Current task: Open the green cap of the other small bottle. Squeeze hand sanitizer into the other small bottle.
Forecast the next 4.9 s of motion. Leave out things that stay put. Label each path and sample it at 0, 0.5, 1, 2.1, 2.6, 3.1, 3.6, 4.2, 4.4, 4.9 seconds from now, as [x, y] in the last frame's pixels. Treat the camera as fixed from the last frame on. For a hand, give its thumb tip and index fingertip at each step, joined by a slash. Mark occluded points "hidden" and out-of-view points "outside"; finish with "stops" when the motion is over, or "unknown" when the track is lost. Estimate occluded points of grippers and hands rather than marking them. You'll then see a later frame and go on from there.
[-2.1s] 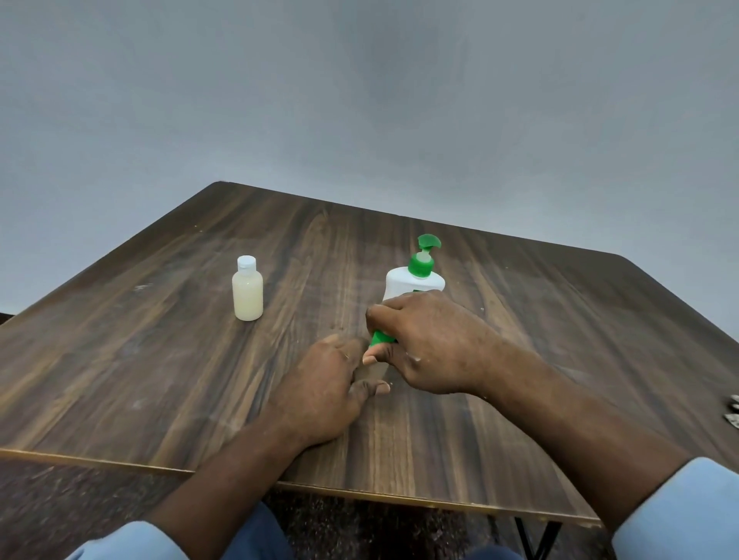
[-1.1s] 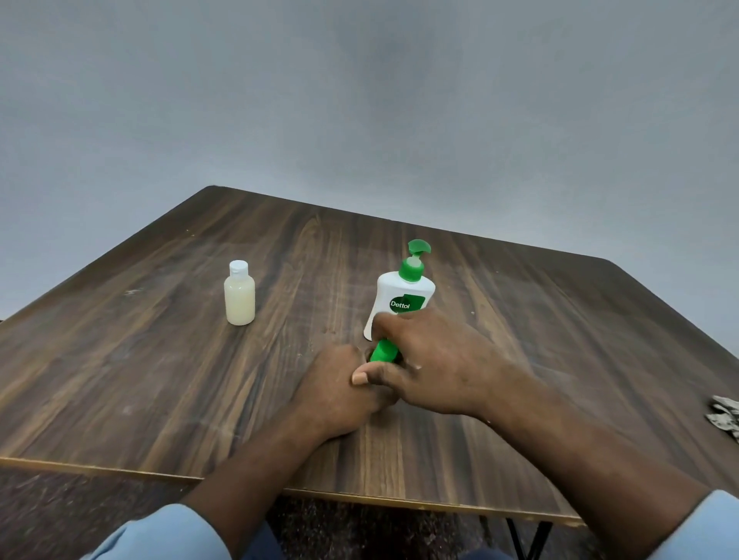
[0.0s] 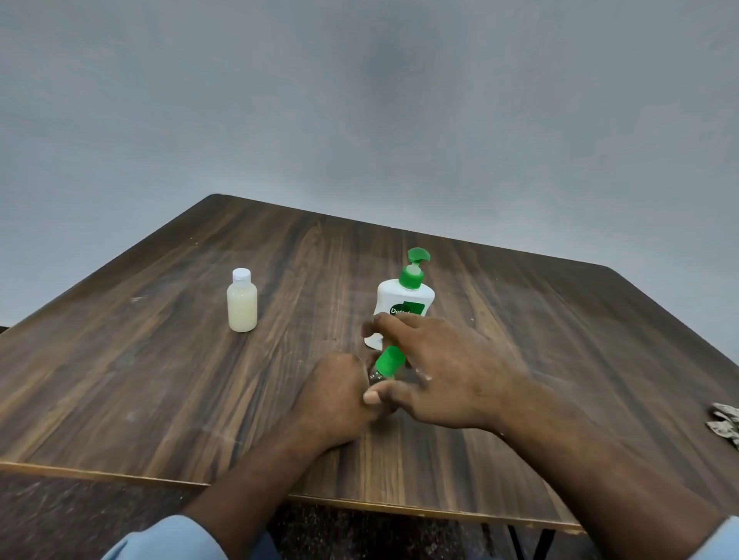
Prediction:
small green cap: [390, 361] [432, 327] [464, 347] stops
small clear plastic bottle: [374, 381] [377, 371] [375, 344] [384, 292] [384, 301] [390, 304] stops
left hand: [392, 392]/[382, 376] [419, 380]/[390, 360] [400, 347]/[369, 359] [394, 275]/[391, 285] [393, 280]/[400, 290] [400, 301]/[399, 290] [409, 308]/[398, 291] stops
right hand: [366, 381]/[365, 330] [414, 336]/[431, 320] [453, 358]/[474, 352] [375, 222]/[390, 253] [377, 233]/[390, 261] [378, 239]/[389, 263] [376, 239]/[387, 260] [371, 230]/[387, 262] stops

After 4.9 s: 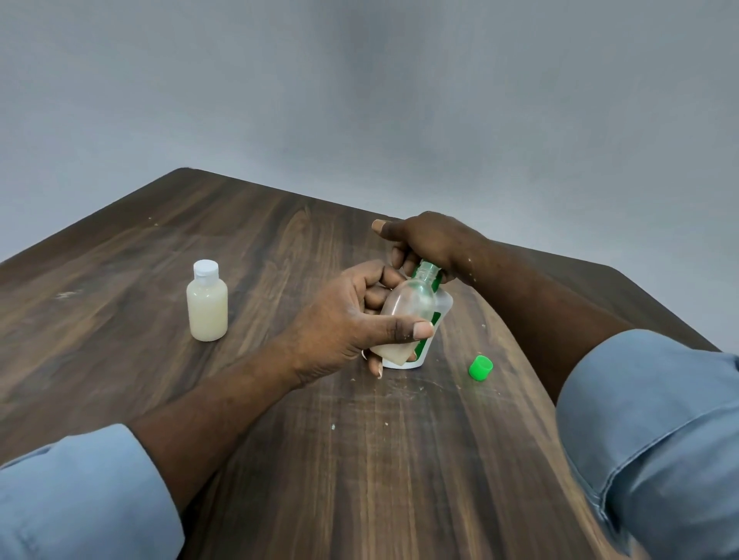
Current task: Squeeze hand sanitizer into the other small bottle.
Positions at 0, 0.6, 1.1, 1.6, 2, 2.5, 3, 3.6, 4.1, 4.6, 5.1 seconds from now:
left hand: [426, 325]/[409, 296] [427, 324]/[411, 297] [427, 315]/[413, 293] [418, 305]/[412, 292] [416, 310]/[412, 296] stops

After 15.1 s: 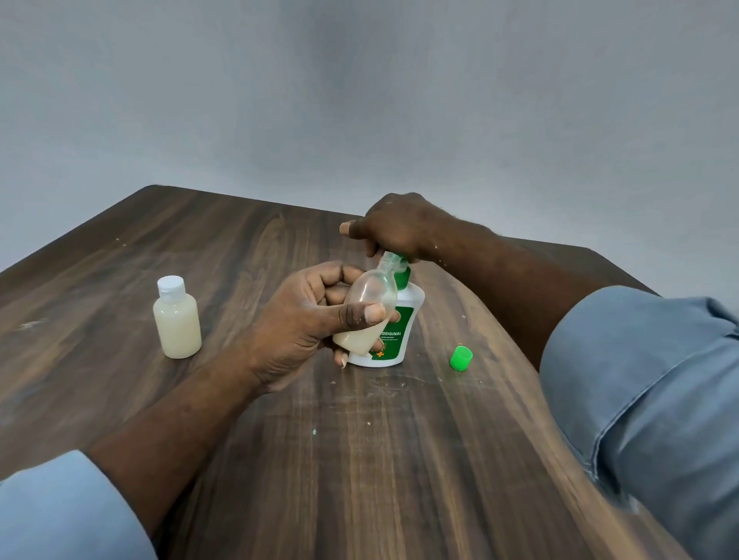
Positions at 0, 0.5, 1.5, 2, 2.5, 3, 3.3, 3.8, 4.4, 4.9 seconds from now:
left hand: [388, 301]/[381, 286] [392, 304]/[385, 290] [389, 304]/[383, 290] [385, 307]/[377, 291] [364, 285]/[375, 285] [363, 284]/[376, 287] [360, 288]/[373, 289] [362, 286]/[376, 285] [368, 289]/[374, 286] [369, 292]/[374, 287]

